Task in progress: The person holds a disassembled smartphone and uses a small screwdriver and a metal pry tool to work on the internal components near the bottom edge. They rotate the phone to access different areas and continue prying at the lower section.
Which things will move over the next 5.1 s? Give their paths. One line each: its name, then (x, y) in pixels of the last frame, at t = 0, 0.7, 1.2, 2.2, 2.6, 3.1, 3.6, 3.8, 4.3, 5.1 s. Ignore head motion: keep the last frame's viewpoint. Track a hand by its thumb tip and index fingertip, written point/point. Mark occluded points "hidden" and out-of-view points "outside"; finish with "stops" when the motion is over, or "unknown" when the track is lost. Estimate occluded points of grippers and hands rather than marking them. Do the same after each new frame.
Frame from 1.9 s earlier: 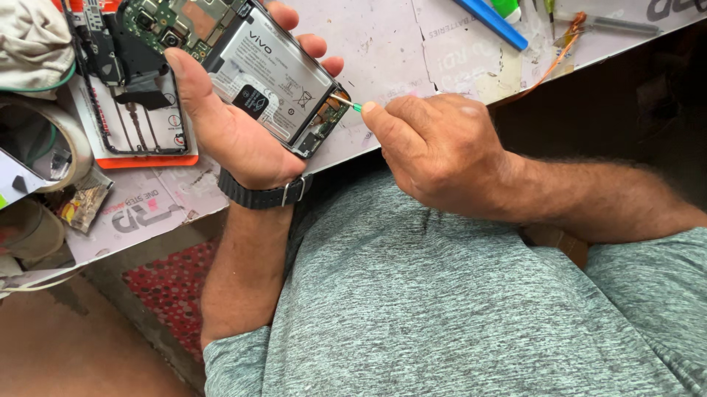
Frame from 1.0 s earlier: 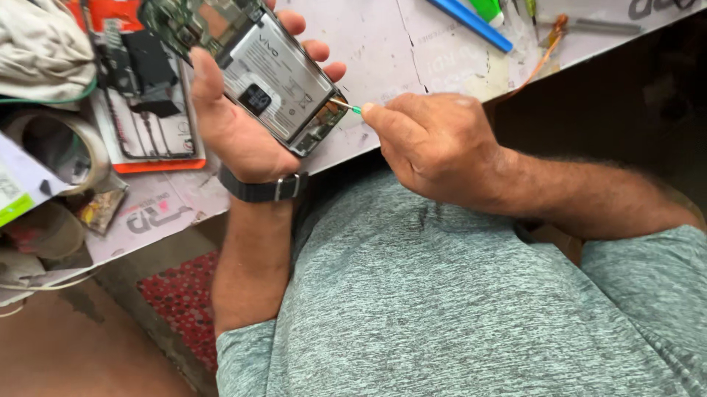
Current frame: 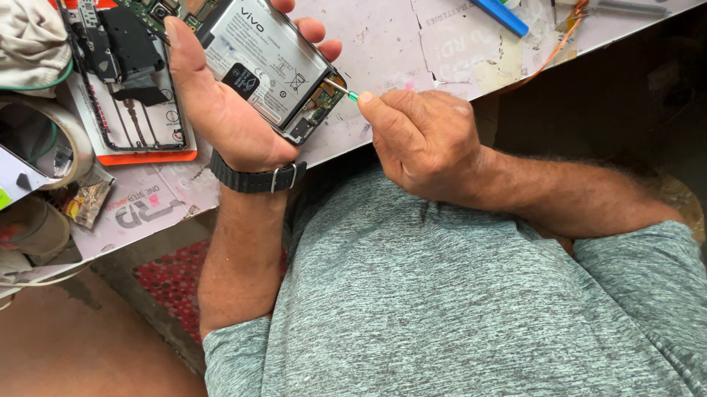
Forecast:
opened Vivo smartphone: (232, 39) (238, 39) (241, 42) (242, 10) outside outside (258, 2) (258, 9) (250, 12) (249, 7)
small green screwdriver: (357, 98) (362, 98) (342, 120) (393, 12) outside stops
left hand: (163, 32)/(257, 20) (169, 40)/(265, 28) (172, 44)/(270, 24) (188, 28)/outside (197, 9)/outside outside outside outside outside outside
right hand: (378, 116)/(364, 94) (385, 121)/(368, 99) (370, 138)/(351, 119) (423, 38)/(414, 14) outside outside outside outside outside (580, 11)/outside

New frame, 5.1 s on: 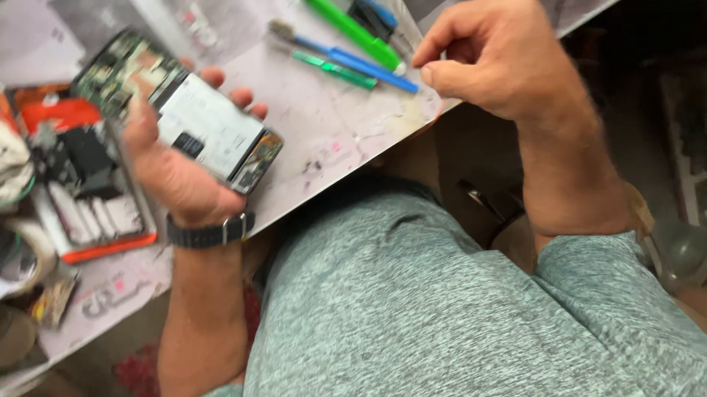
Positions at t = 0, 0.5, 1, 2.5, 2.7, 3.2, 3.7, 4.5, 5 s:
opened Vivo smartphone: (179, 110) (183, 127) (194, 130) (201, 130) (199, 128) (198, 127) (195, 125) (209, 134) (210, 134)
flat metal pry blade: hidden (299, 109) (297, 165) (303, 194) (301, 199) (298, 206) (299, 204) (300, 185) (300, 181)
left hand: (132, 111)/(185, 71) (117, 135)/(191, 97) (132, 136)/(201, 107) (145, 123)/(213, 103) (141, 124)/(213, 102) (136, 117)/(211, 99) (129, 116)/(211, 99) (150, 132)/(218, 112) (150, 132)/(220, 110)
right hand: (425, 69)/(420, 58) (289, 142)/(289, 126) (254, 184)/(255, 175) (266, 195)/(270, 193) (269, 196)/(271, 196) (271, 204)/(280, 201) (272, 201)/(282, 199) (258, 198)/(262, 195) (257, 199)/(263, 192)

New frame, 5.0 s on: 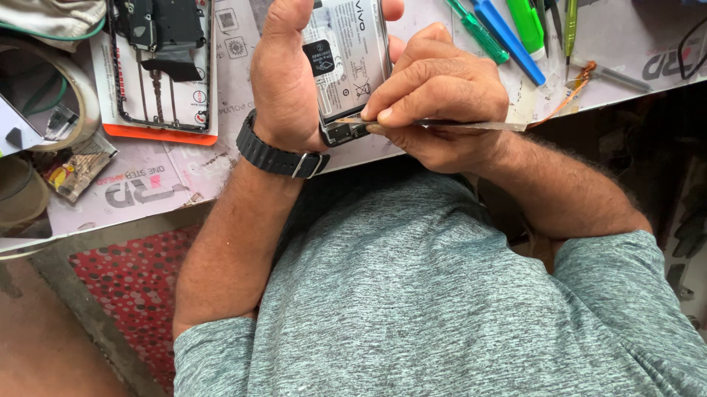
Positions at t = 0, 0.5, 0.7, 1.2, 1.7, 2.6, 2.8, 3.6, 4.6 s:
opened Vivo smartphone: (341, 31) (331, 15) (329, 9) (327, 9) (331, 7) (323, 3) outside outside outside
flat metal pry blade: (431, 125) (418, 138) (420, 130) (413, 137) (399, 140) (392, 137) (390, 135) (493, 41) (458, 57)
left hand: outside/(362, 8) outside outside outside outside outside outside outside outside
right hand: (365, 127)/(388, 120) (367, 121)/(378, 122) (366, 122)/(379, 120) (373, 126)/(379, 127) (365, 125)/(372, 127) (370, 130)/(389, 124) (370, 131)/(388, 120) (419, 29)/(440, 16) (406, 16)/(425, 18)

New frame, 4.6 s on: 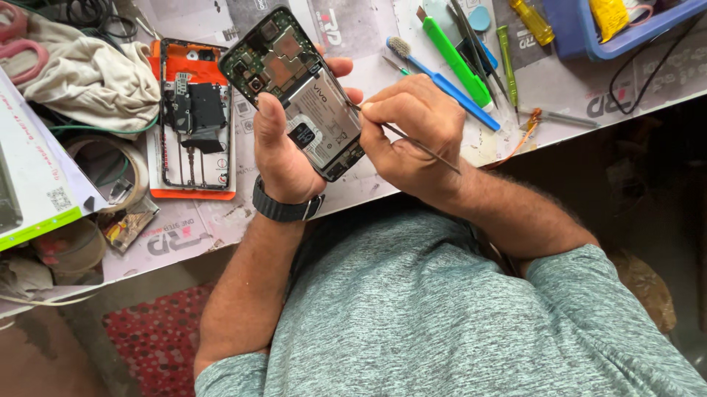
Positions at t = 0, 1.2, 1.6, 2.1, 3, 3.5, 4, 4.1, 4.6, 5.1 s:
flat metal pry blade: (404, 136) (423, 149) (425, 133) (423, 122) (419, 108) (416, 109) (418, 113) (417, 114) (418, 120) (417, 123)
left hand: (258, 104)/(313, 58) (241, 106)/(313, 72) (250, 123)/(320, 77) (254, 133)/(321, 76) (276, 89)/(319, 22) (274, 86)/(313, 29) (271, 83)/(314, 32) (271, 82)/(314, 33) (268, 78)/(314, 38) (266, 75)/(313, 36)
right hand: (361, 111)/(372, 113) (375, 159)/(379, 147) (376, 147)/(380, 131) (383, 129)/(374, 145) (380, 114)/(369, 130) (375, 117)/(364, 128) (372, 121)/(364, 131) (370, 122)/(363, 132) (369, 127)/(361, 140) (368, 128)/(361, 138)

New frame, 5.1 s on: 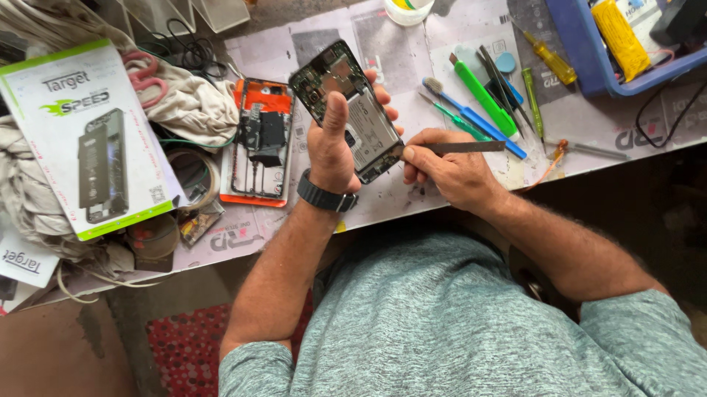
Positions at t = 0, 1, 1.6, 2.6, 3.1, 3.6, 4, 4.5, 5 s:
flat metal pry blade: (451, 148) (465, 129) (454, 131) (453, 140) (451, 144) (461, 126) (436, 142) (431, 142) (427, 150)
left hand: (332, 100)/(368, 75) (326, 106)/(374, 95) (327, 111)/(371, 96) (309, 105)/(360, 92) (311, 101)/(360, 94) (300, 104)/(362, 95) (301, 107)/(361, 97) (318, 120)/(360, 98) (309, 110)/(357, 100)
right hand: (407, 151)/(401, 159) (425, 138)/(423, 153) (415, 132)/(409, 144) (410, 139)/(404, 148) (407, 141)/(403, 148) (417, 136)/(416, 150) (396, 152)/(394, 168) (391, 150)/(387, 166) (389, 154)/(381, 164)

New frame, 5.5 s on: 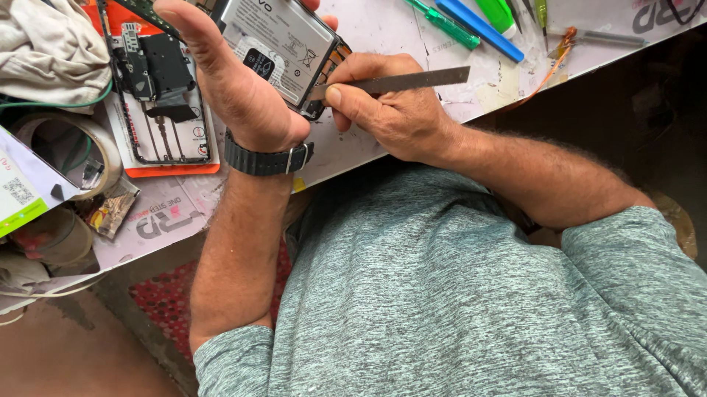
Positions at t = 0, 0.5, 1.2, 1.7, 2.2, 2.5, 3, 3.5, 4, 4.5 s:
flat metal pry blade: (390, 84) (390, 95) (389, 104) (387, 110) (388, 115) (387, 120) (401, 90) (425, 76) (422, 80) (414, 82)
left hand: (164, 34)/(271, 2) (163, 36)/(272, 7) (168, 34)/(271, 3) (168, 33)/outside (171, 26)/outside (175, 27)/outside (157, 36)/outside (124, 6)/outside (138, 29)/outside (143, 28)/outside
right hand: (333, 93)/(328, 100) (331, 101)/(328, 104) (331, 103)/(329, 103) (330, 107)/(331, 102) (327, 108)/(328, 98) (327, 108)/(331, 99) (334, 93)/(334, 101) (360, 85)/(354, 103) (357, 90)/(349, 103) (360, 94)/(347, 100)

